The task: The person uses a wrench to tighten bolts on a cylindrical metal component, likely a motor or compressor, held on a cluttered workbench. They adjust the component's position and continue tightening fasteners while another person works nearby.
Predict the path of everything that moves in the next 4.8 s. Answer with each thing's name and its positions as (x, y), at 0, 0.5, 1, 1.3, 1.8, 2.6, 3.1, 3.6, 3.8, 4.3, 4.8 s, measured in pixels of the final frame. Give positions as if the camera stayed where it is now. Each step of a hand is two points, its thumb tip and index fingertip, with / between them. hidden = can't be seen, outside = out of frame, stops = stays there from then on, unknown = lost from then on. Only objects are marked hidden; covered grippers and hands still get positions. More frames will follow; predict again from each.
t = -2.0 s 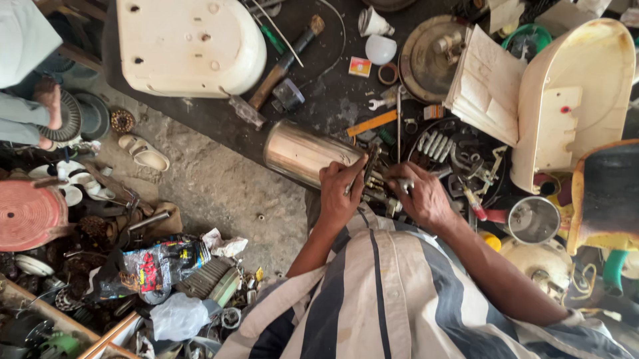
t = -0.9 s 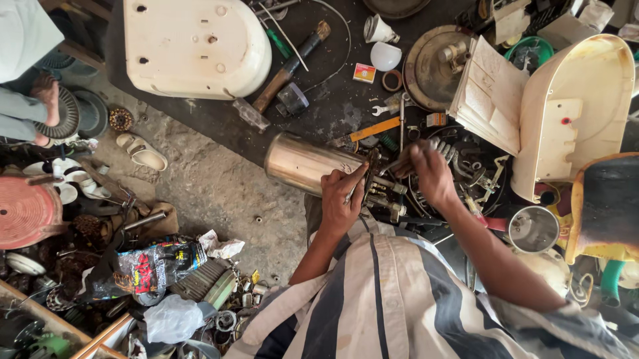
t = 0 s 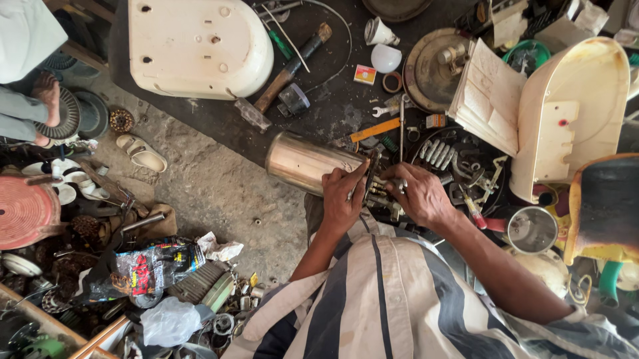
long metal wrench: (389, 183) (390, 155) (402, 175) (385, 200) (385, 197) (392, 152) (395, 189) (389, 195) (383, 200) (386, 198) (399, 149)
right hand: (386, 183)/(386, 175) (395, 139)/(388, 154) (406, 171)/(401, 174) (384, 207)/(382, 198) (378, 205)/(378, 194) (402, 129)/(393, 143) (390, 188)/(389, 183) (384, 196)/(385, 187) (381, 202)/(381, 194) (381, 205)/(382, 188) (406, 139)/(400, 144)

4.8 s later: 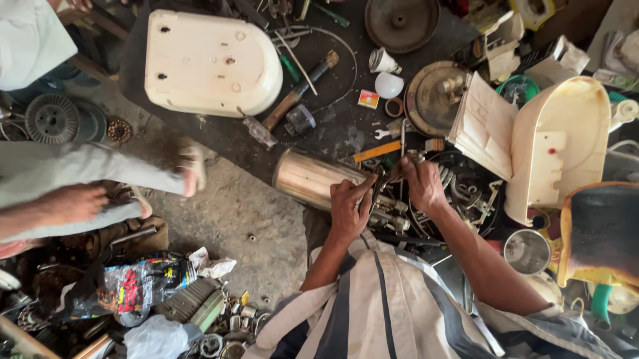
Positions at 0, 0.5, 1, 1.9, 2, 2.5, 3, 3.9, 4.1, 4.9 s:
long metal wrench: (398, 171) (400, 166) (402, 175) (400, 175) (401, 178) (398, 164) (399, 169) (390, 211) (388, 210) (387, 203)
left hand: (371, 191)/(375, 174) (369, 182)/(373, 167) (365, 185)/(371, 170) (361, 186)/(363, 165) (363, 186)/(366, 166) (368, 181)/(371, 162) (365, 181)/(368, 160) (365, 180)/(369, 158) (364, 178)/(369, 157) (363, 184)/(371, 162)
right hand: (406, 161)/(399, 166) (410, 145)/(397, 160) (404, 171)/(398, 174) (404, 171)/(415, 157) (407, 171)/(417, 156) (403, 145)/(402, 147) (410, 149)/(411, 144) (395, 225)/(397, 222) (395, 219)/(395, 215) (389, 208)/(397, 207)

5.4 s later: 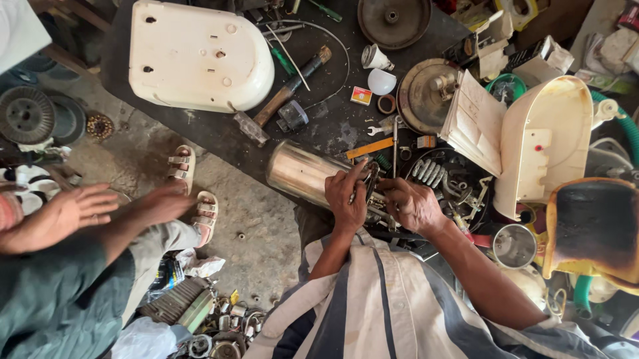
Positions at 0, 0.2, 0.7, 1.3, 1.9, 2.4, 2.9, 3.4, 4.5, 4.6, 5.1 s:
long metal wrench: (384, 197) (394, 181) (397, 165) (412, 167) (381, 195) (393, 174) (394, 174) (393, 185) (424, 166) (438, 166) (396, 190)
small silver spanner: (352, 196) (356, 193) (357, 201) (344, 195) (334, 201) (337, 207) (324, 193) (333, 194) (347, 180) stops
left hand: (358, 179)/(364, 161) (362, 177)/(367, 158) (364, 184)/(369, 172) (356, 181)/(356, 165) (350, 187)/(351, 167) (346, 204)/(344, 187) (332, 189)/(333, 175) (345, 186)/(351, 182) (358, 170)/(356, 161) (359, 169)/(355, 160) (358, 164)/(353, 156)
right hand: (385, 196)/(393, 191) (398, 177)/(413, 163) (409, 155)/(412, 148) (409, 165)/(407, 157) (369, 201)/(378, 193) (382, 180)/(386, 167) (387, 181)/(389, 168) (386, 195)/(389, 180) (424, 155)/(423, 160) (438, 156)/(432, 166) (389, 192)/(396, 185)

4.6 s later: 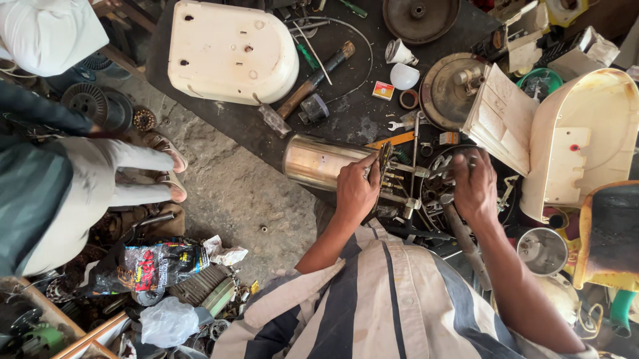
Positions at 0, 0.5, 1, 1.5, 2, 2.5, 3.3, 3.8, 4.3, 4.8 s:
long metal wrench: (461, 165) (415, 186) (396, 187) (411, 140) (403, 185) (399, 185) (415, 142) (391, 193) (406, 136) (418, 164)
left hand: (378, 164)/(375, 155) (378, 160)/(374, 151) (379, 161)/(374, 151) (379, 161)/(379, 152) (380, 159)/(376, 151) (380, 160)/(376, 149) (380, 159)/(379, 150) (378, 156)/(375, 139) (377, 161)/(372, 131) (380, 161)/(373, 128)
right hand: (462, 153)/(456, 165) (407, 188)/(415, 181) (391, 191)/(394, 184) (421, 119)/(412, 122) (399, 200)/(399, 190) (393, 193)/(393, 187) (429, 125)/(421, 132) (391, 201)/(389, 189) (405, 117)/(402, 133) (419, 161)/(419, 157)

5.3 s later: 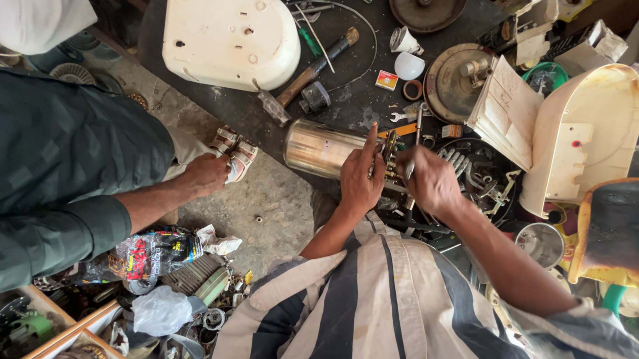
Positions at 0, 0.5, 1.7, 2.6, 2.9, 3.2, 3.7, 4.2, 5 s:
long metal wrench: (404, 165) (419, 133) (417, 133) (398, 182) (397, 177) (404, 171) (421, 130) (402, 177) (406, 173)
left hand: (378, 156)/(372, 123) (382, 153)/(375, 121) (379, 164)/(382, 137) (380, 156)/(378, 124) (380, 153)/(377, 122) (381, 159)/(372, 124) (380, 158)/(368, 126) stops
right hand: (412, 159)/(407, 158) (437, 116)/(428, 124) (421, 129)/(416, 132) (398, 193)/(400, 183) (396, 190)/(401, 176) (403, 172)/(403, 165) (428, 112)/(424, 128) (401, 190)/(405, 184) (402, 175)/(403, 163)

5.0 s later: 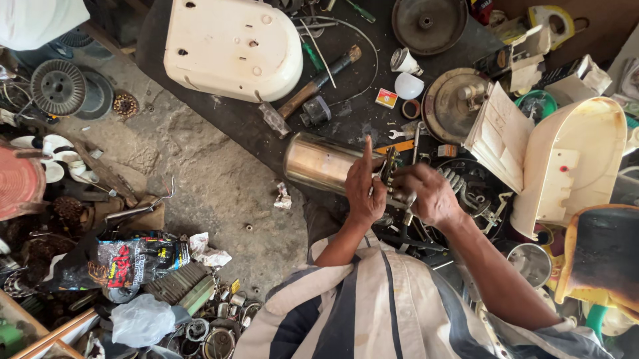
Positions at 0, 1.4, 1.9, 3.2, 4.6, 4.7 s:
long metal wrench: (402, 189) (405, 184) (404, 183) (408, 132) (407, 167) (406, 167)
small silver spanner: (373, 186) (373, 176) stops
left hand: (377, 179)/(366, 140) (374, 162)/(367, 127) (376, 161)/(367, 129) (374, 159)/(371, 131) stops
right hand: (398, 192)/(399, 180) (398, 183)/(401, 178) (399, 187)/(400, 172) (409, 121)/(411, 107) (402, 165)/(405, 161) (402, 164)/(405, 160)

